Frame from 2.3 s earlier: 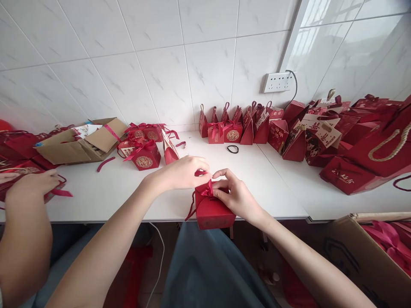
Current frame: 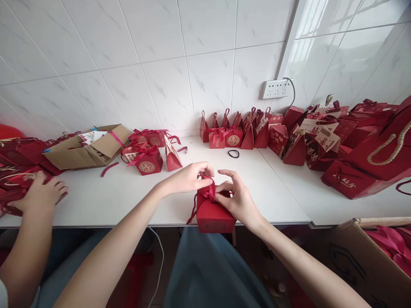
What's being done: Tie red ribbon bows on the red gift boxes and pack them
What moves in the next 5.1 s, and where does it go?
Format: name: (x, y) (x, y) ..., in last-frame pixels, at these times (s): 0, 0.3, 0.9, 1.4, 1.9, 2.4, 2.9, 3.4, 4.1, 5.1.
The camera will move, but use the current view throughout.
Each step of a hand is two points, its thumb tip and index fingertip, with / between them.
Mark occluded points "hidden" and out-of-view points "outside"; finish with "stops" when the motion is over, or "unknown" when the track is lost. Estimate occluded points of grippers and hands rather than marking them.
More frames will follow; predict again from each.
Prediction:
red gift box: (215, 212) (216, 212) (219, 212) (220, 212) (221, 213) (220, 214) (221, 214) (222, 211) (225, 210) (224, 208)
red satin ribbon: (209, 191) (211, 190) (215, 192) (216, 191) (217, 191) (217, 192) (217, 195) (223, 200) stops
left hand: (212, 182)/(214, 181) (209, 192)/(211, 195) (212, 191)/(213, 197) (214, 187)/(210, 196) (219, 190)/(215, 191) (216, 188)/(213, 192) (215, 187)/(212, 195) (208, 195)/(206, 203) (211, 198)/(208, 211) (215, 204)/(212, 208)
right hand: (214, 194)/(217, 176) (215, 190)/(220, 175) (219, 189)/(221, 188) (220, 190)/(221, 190) (220, 188)/(221, 190) (221, 192)/(222, 193) (223, 197)/(221, 201) (243, 206)/(233, 208) (241, 204)/(254, 231) (233, 198)/(237, 211)

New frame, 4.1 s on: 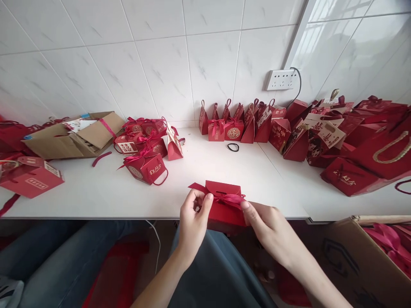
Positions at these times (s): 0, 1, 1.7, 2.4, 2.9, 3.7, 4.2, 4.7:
left hand: (210, 193)/(206, 206) (214, 199)/(211, 203) (213, 189)/(211, 192) (209, 195)/(204, 205) (207, 194)/(204, 205) (208, 197)/(204, 205) (207, 201)/(224, 195) (209, 200)/(217, 181)
right hand: (242, 200)/(254, 228) (233, 193)/(237, 206) (238, 197)/(239, 204) (227, 200)/(240, 216) (236, 201)/(247, 211) (210, 193)/(214, 197) (219, 178)/(222, 184) (247, 194)/(251, 204)

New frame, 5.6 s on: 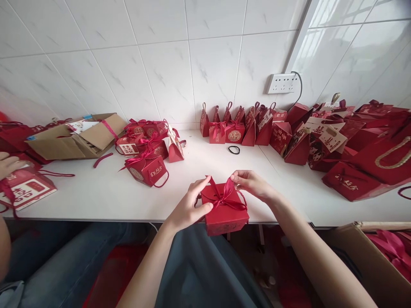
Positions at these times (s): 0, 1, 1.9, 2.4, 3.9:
red satin ribbon: (222, 198) (224, 197) (225, 201) (225, 201) (228, 205)
left hand: (212, 203)/(213, 176) (210, 201)/(201, 215) stops
right hand: (229, 178)/(233, 184) (244, 198)/(243, 200) (245, 199)/(244, 202) (241, 204)/(243, 199) (248, 199)/(257, 217)

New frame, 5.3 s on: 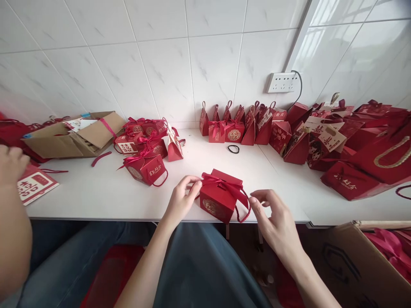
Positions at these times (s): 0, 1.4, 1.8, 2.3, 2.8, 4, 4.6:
red satin ribbon: (223, 183) (221, 190) (218, 191) stops
left hand: (199, 183)/(199, 184) (213, 194)/(219, 189) (216, 193)/(219, 191) (215, 190)/(217, 192) (215, 191)/(217, 192) (206, 183)/(200, 193) (203, 187)/(206, 192)
right hand: (250, 197)/(250, 200) (231, 219)/(223, 222) (222, 253)/(218, 257) (205, 223)/(206, 242) (243, 191)/(250, 208) (223, 173)/(240, 188) (232, 180)/(236, 194)

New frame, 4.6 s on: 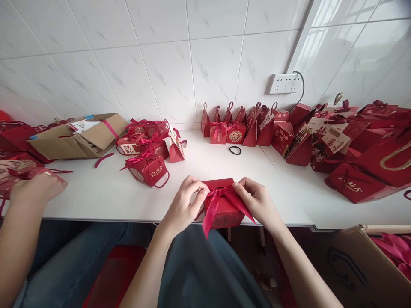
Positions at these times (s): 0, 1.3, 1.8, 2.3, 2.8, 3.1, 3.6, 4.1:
left hand: (204, 189)/(208, 194) (203, 185)/(207, 185) (203, 183)/(206, 183) (202, 196)/(205, 199) (202, 190)/(206, 188) (217, 199)/(216, 198) (219, 196)/(216, 208) (217, 189)/(209, 198)

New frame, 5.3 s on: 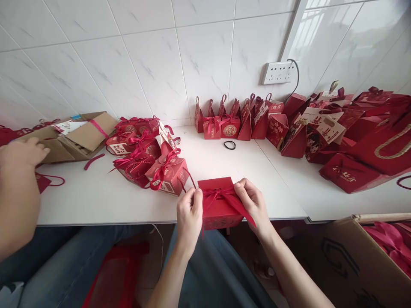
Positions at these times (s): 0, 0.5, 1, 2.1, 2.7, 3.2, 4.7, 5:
red gift box: (220, 204) (224, 204) (237, 201) (237, 210) (229, 210) (240, 212) (256, 210) (256, 210)
red satin ribbon: (218, 195) (222, 191) (238, 202) (249, 223) (239, 222) (252, 224) (267, 223) (266, 222)
left hand: (200, 188)/(195, 205) (204, 184)/(200, 196) (208, 197)/(207, 202) (246, 255)/(259, 273) (245, 258)/(254, 268) (247, 261)/(261, 278) (262, 260)/(283, 278) (263, 259)/(282, 277)
right hand: (235, 182)/(239, 196) (241, 235)/(238, 173) (240, 214)/(272, 172) (241, 223)/(284, 186) (236, 228)/(273, 187) (246, 228)/(292, 192) (266, 222)/(311, 192) (266, 223)/(309, 190)

